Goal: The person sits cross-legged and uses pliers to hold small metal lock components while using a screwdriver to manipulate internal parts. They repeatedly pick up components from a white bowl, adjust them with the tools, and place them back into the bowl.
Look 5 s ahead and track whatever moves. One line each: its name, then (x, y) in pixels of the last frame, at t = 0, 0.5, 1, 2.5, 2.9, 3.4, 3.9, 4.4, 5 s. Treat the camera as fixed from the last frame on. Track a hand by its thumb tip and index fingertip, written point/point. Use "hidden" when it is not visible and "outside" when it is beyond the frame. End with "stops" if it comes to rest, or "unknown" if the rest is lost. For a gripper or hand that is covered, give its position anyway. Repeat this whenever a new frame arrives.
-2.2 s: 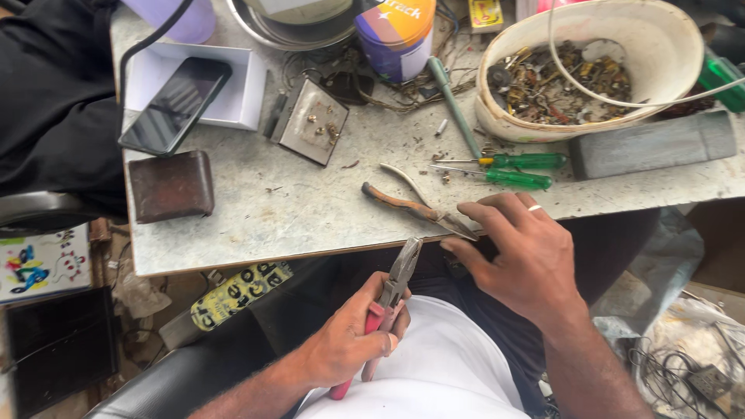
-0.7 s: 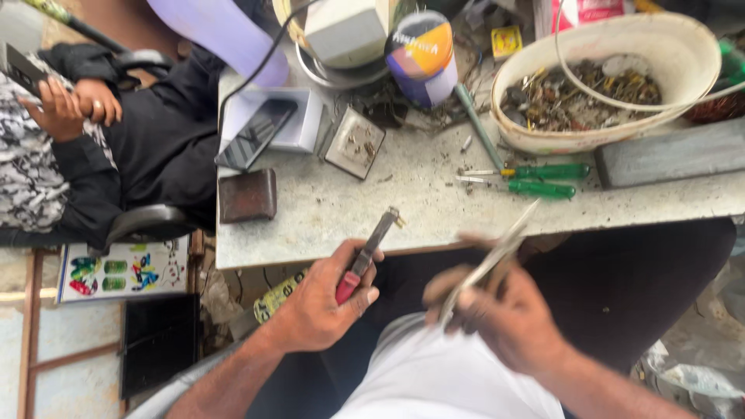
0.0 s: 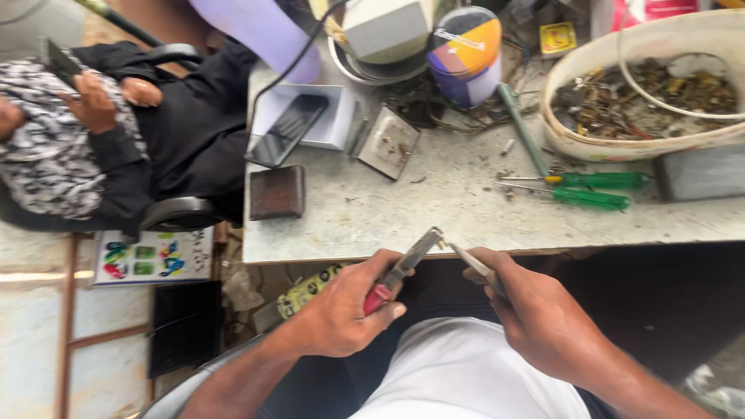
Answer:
red-handled combination pliers: (390, 283) (382, 282) (381, 294) (398, 282) (400, 281) (409, 277) (413, 273) (417, 273) (423, 284)
orange-handled needle-nose pliers: (491, 278) (485, 273) (499, 268) (501, 248) (502, 244) (504, 212) (523, 193) (510, 215) (510, 222)
small brass lock piece: (441, 242) (437, 244) (440, 260) (441, 240) (441, 238) (448, 220) (443, 215) (447, 215) (451, 221)
left hand: (402, 310)/(409, 270) (396, 308)/(402, 269) (396, 321)/(400, 275) (413, 302)/(412, 257) (415, 299)/(411, 261) (429, 304)/(429, 276) (425, 292)/(441, 277) (428, 301)/(443, 281) (435, 308)/(456, 287)
right hand: (487, 290)/(469, 247) (485, 287)/(468, 248) (499, 279)/(506, 256) (507, 273)/(513, 242) (514, 264)/(520, 235) (505, 194)/(541, 204) (551, 179)/(560, 176) (525, 216)/(525, 194) (523, 215)/(521, 196)

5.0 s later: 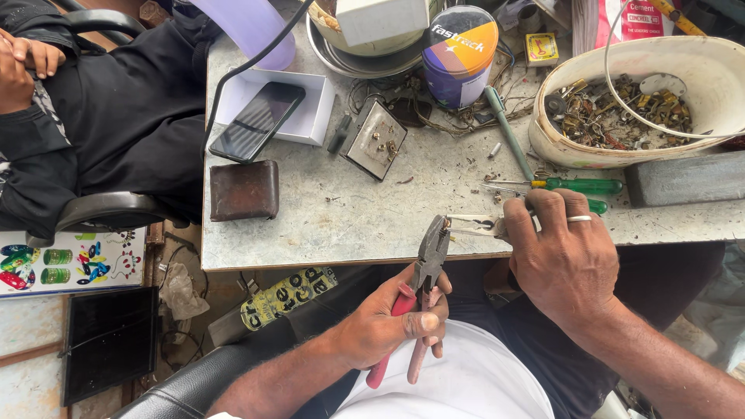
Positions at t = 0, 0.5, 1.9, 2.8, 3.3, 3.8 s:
red-handled combination pliers: (417, 291) (420, 295) (417, 297) (418, 295) (429, 310) (429, 310)
orange-handled needle-nose pliers: (502, 228) (502, 219) (543, 227) (507, 203) stops
small brass lock piece: (447, 226) (454, 232) (458, 246) (453, 233) hidden hidden
left hand: (432, 318)/(449, 294) (435, 328)/(452, 301) (440, 319)/(442, 291) (433, 326)/(449, 300) (431, 347)/(462, 317) (453, 312)/(458, 310)
right hand: (515, 221)/(515, 203) (515, 217)/(515, 211) (543, 227)/(542, 205) (451, 256)/(452, 228) (491, 261)/(480, 255) (688, 332)/(694, 322)

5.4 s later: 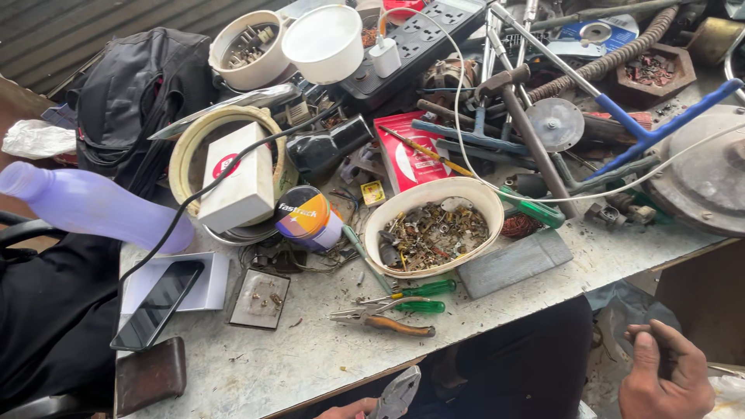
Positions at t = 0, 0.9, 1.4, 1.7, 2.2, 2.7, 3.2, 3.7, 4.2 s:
red-handled combination pliers: hidden (325, 386) (326, 410) (323, 405) hidden hidden hidden hidden hidden
right hand: (641, 343)/(646, 341) (503, 247)/(496, 238) (485, 205)/(450, 190) (471, 216)/(462, 210) (461, 217)/(456, 215) (453, 222)/(451, 222) (455, 216)/(448, 208) (464, 212)/(445, 195) (483, 226)/(453, 207)

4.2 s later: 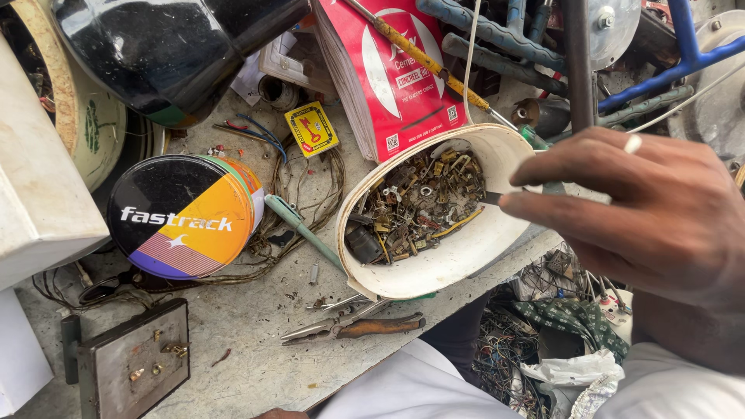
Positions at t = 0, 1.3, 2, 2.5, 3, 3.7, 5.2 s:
small brass lock piece: hidden (412, 394) (409, 383) (407, 382) (398, 381) (388, 384) (356, 374)
left hand: (318, 416)/(312, 409) outside outside outside outside outside outside
right hand: (561, 231)/(519, 203) (415, 402)/(418, 403) (418, 398)/(429, 401) (414, 400)/(424, 402) (405, 395)/(412, 387) (398, 405)/(408, 399) (369, 388)/(371, 380)

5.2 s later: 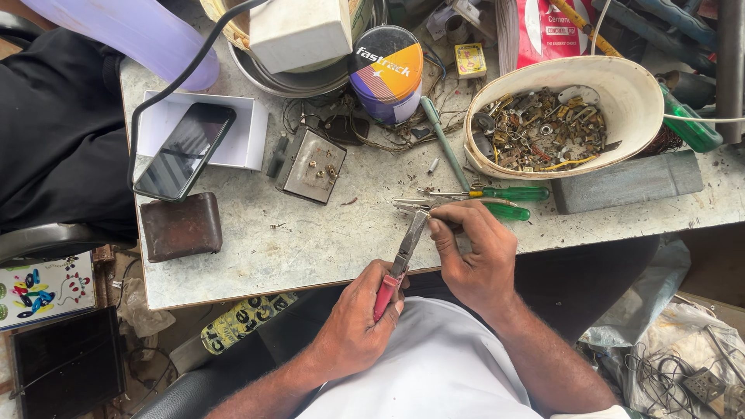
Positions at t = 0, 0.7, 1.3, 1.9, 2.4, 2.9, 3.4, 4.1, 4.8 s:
red-handled combination pliers: (393, 275) (400, 290) (357, 296) (333, 263) (327, 233) (348, 257) (365, 278) (355, 291) (359, 298)
small brass lock piece: (427, 216) (445, 226) hidden hidden hidden hidden hidden hidden hidden
left hand: (399, 305)/(398, 289) (399, 332)/(410, 299) (366, 328)/(371, 301) (358, 272)/(352, 249) (367, 264)/(361, 243) (361, 280)/(364, 248) (376, 302)/(369, 281) (373, 282)/(357, 288) (371, 295)/(357, 296)
right hand: (434, 222)/(439, 214) (450, 229)/(455, 224) (590, 240)/(601, 246) (672, 299)/(673, 285) outside outside (629, 141)/(604, 106) (601, 115)/(592, 103) (635, 107)/(615, 74)

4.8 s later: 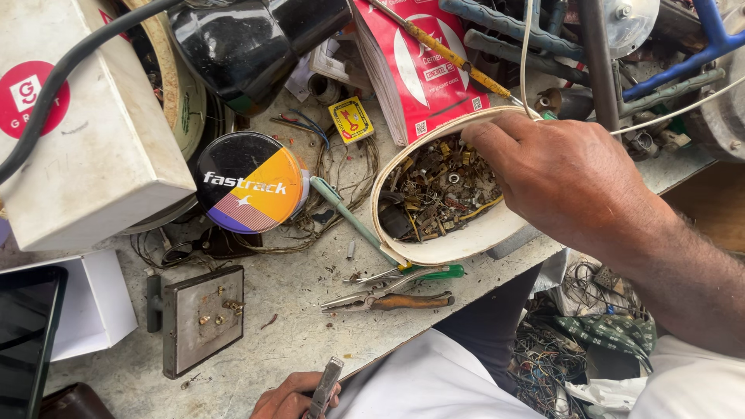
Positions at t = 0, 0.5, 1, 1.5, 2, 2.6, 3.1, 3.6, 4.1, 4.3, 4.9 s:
red-handled combination pliers: (318, 410) (312, 410) (315, 410) (317, 414) (313, 411) (366, 406) (381, 405) (383, 404) (374, 414) outside (369, 413)
small brass bracket piece: hidden hidden hidden hidden hidden (421, 326) (416, 349) (413, 342) (396, 350) stops
left hand: (330, 398)/(315, 407) (327, 399)/(316, 401) (330, 398)/(316, 403) (327, 396)/(315, 408) outside/(317, 409) outside/(382, 412) outside/(393, 402) outside/(395, 401) outside outside outside
right hand: (507, 158)/(476, 127) (480, 173)/(443, 146) (468, 161)/(433, 140) (469, 168)/(447, 150) (478, 301)/(480, 292) (429, 334)/(425, 319) (426, 357)/(430, 348) (417, 363)/(424, 355) (400, 374)/(408, 367) (393, 380)/(401, 371) (400, 373)/(405, 372)

